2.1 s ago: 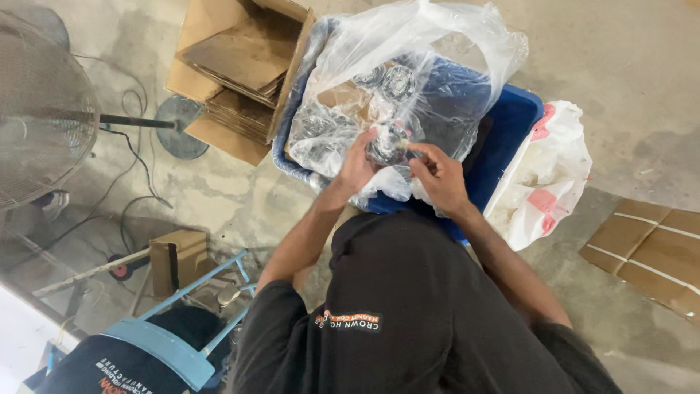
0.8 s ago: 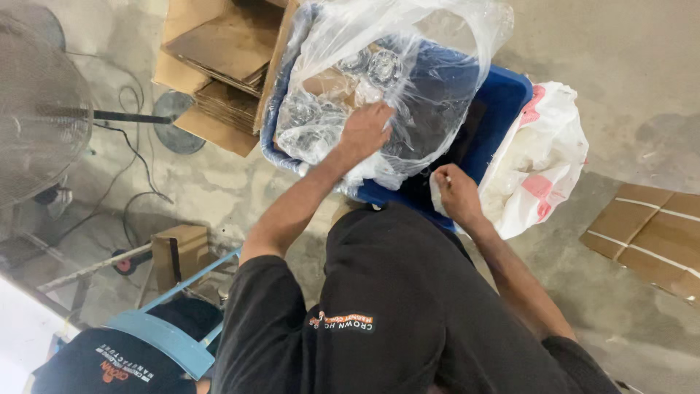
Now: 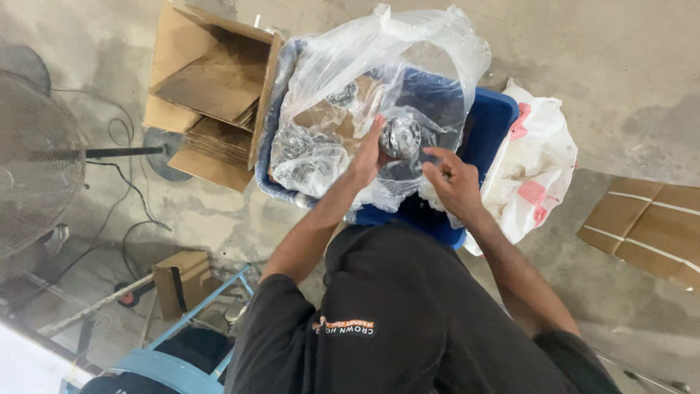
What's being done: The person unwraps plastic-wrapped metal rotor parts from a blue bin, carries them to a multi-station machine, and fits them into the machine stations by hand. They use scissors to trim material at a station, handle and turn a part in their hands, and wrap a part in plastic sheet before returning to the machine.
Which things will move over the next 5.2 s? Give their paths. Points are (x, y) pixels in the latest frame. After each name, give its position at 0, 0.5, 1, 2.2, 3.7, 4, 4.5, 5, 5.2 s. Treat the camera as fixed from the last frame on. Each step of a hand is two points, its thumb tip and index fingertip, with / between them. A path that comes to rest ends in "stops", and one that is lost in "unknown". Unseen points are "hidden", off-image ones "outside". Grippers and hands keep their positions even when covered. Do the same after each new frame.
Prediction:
plastic-wrapped rotor: (400, 136) (394, 156) (430, 202) hidden hidden hidden hidden hidden hidden
plastic-wrapped rotor: (342, 93) (342, 93) hidden hidden (317, 100) (317, 102) (381, 174) (418, 193) (425, 207)
crumpled plastic wrappers: (434, 195) (445, 206) (450, 225) (413, 204) (442, 217) (424, 216) (455, 194) (448, 223) (439, 227)
left hand: (378, 118)/(397, 118) (390, 151)/(387, 145) (429, 219)/(437, 185) (333, 136)/(354, 126) (337, 102)/(314, 82) (338, 100)/(314, 101) (391, 177)/(392, 164) (421, 199)/(423, 178) (426, 216)/(429, 191)
right hand: (427, 168)/(429, 154) (453, 179)/(452, 182) (445, 198)/(444, 196) (397, 176)/(395, 161) (441, 210)/(452, 215) (429, 203)/(428, 192) (399, 170)/(396, 158) (453, 207)/(453, 193) (440, 207)/(440, 201)

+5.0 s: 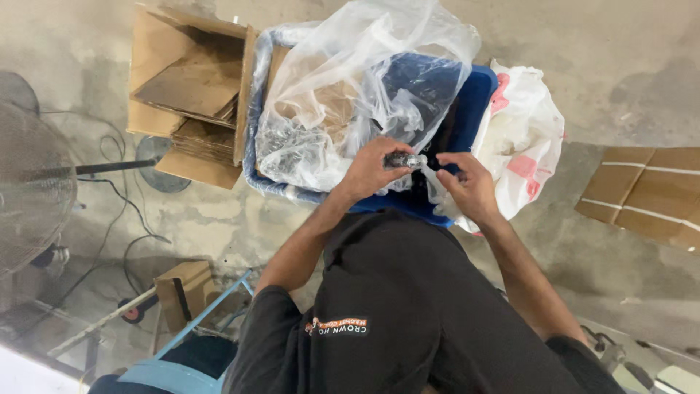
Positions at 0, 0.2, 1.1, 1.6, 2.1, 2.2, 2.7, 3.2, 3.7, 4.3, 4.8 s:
large clear plastic bag: (355, 93) (355, 93) (312, 90) (307, 101) (356, 94) stops
plastic-wrapped rotor: (402, 160) (410, 175) hidden hidden hidden hidden hidden hidden hidden hidden hidden
crumpled plastic wrappers: (440, 194) (431, 199) (456, 119) hidden hidden hidden hidden hidden hidden hidden hidden
stack of black rotors: hidden hidden hidden hidden hidden hidden hidden (406, 193) (363, 197) (355, 206) (333, 210)
left hand: (409, 171)/(410, 150) (417, 189)/(418, 164) (243, 78)/(245, 78) (282, 143)/(273, 123) (452, 184)/(417, 156) (451, 173)/(415, 146) (436, 183)/(412, 163) (410, 186)/(408, 179) (357, 189)/(354, 173) (347, 208)/(351, 189) (325, 211)/(329, 194)
right hand: (442, 177)/(442, 164) (430, 179)/(429, 173) (456, 108)/(458, 106) (471, 145)/(466, 150) (433, 161)/(427, 163) (429, 170)/(430, 171) (495, 167)/(497, 161) (431, 109)/(430, 106) (381, 120)/(394, 104) (412, 136)/(426, 126) (369, 144)/(377, 141)

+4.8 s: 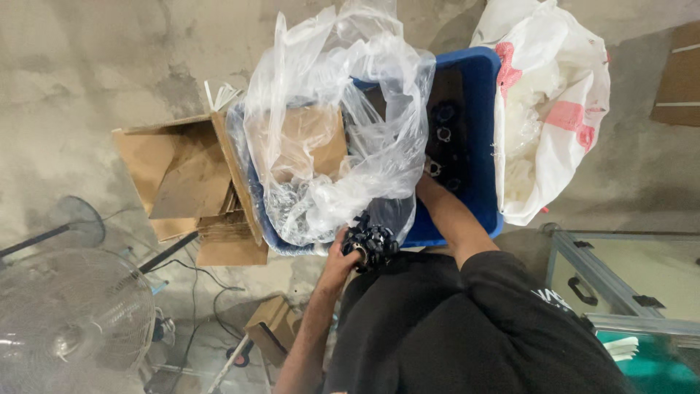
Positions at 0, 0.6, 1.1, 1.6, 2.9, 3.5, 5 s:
stack of black rotors: (370, 243) (404, 239) (535, 338) outside outside stops
black rotor with silver hub: hidden (471, 199) (520, 372) outside outside stops
left hand: (361, 253)/(359, 230) (383, 229)/(387, 202) (493, 283)/(510, 267) outside outside outside outside
right hand: (381, 162)/(388, 153) (464, 192)/(480, 177) (508, 349)/(504, 347) outside outside outside outside

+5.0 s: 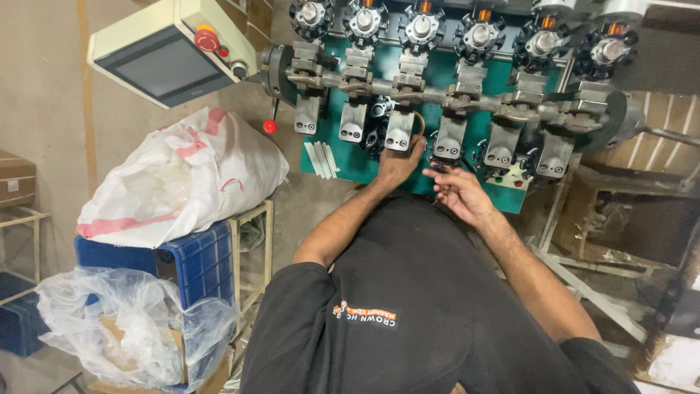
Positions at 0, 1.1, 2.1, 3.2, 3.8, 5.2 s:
left hand: (429, 138)/(426, 133) (372, 118)/(398, 120) (398, 155)/(407, 134) (355, 110)/(385, 122) (397, 132)/(392, 101) (302, 109)/(333, 112)
right hand: (440, 177)/(434, 170) (389, 158)/(386, 159) (422, 181)/(416, 180) (362, 154)/(361, 151) (432, 202)/(426, 201) (315, 139)/(312, 137)

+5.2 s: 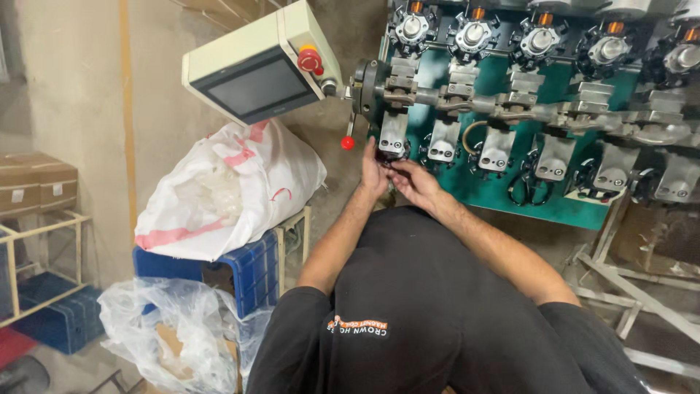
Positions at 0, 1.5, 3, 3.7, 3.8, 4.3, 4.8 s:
short lever with red knob: (348, 142) (344, 114) stops
six-clamp loading bar with red-knob handle: (520, 109) (519, 91) (521, 86) stops
left hand: (373, 123)/(404, 126) (349, 98)/(348, 98) (343, 86)/(341, 95) (344, 88)/(342, 95) (344, 87)/(342, 95) (343, 91)/(343, 97) (346, 93)/(343, 98)
right hand: (388, 155)/(384, 152) outside outside outside outside outside outside

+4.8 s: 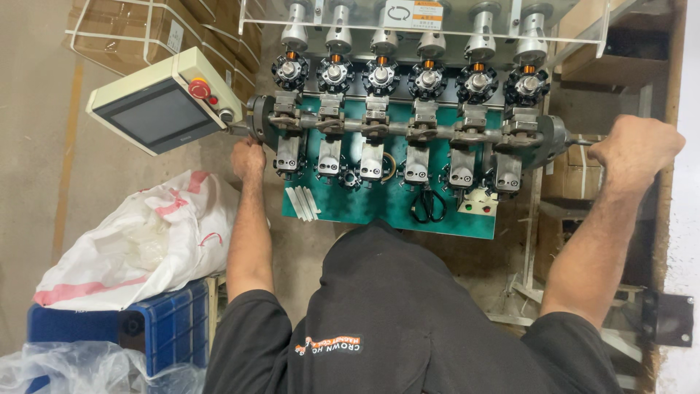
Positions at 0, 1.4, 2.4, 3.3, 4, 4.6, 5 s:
roll of masking tape: (384, 166) (384, 166) (393, 174) (355, 200) (339, 210) (344, 226) (355, 221)
short lever with red knob: (248, 149) (258, 157) (256, 161) stops
left hand: (254, 132)/(255, 139) (241, 141)/(251, 137) (233, 142)/(252, 141) (234, 157)/(257, 144) (332, 180)/(350, 200) (336, 221)/(347, 209) (346, 235)/(349, 227)
right hand: (597, 154)/(624, 148) (526, 139)/(533, 130) (377, 190)/(375, 168) (352, 209)/(354, 204) (343, 221)/(340, 215) (340, 246)/(342, 238) (344, 224)/(346, 215)

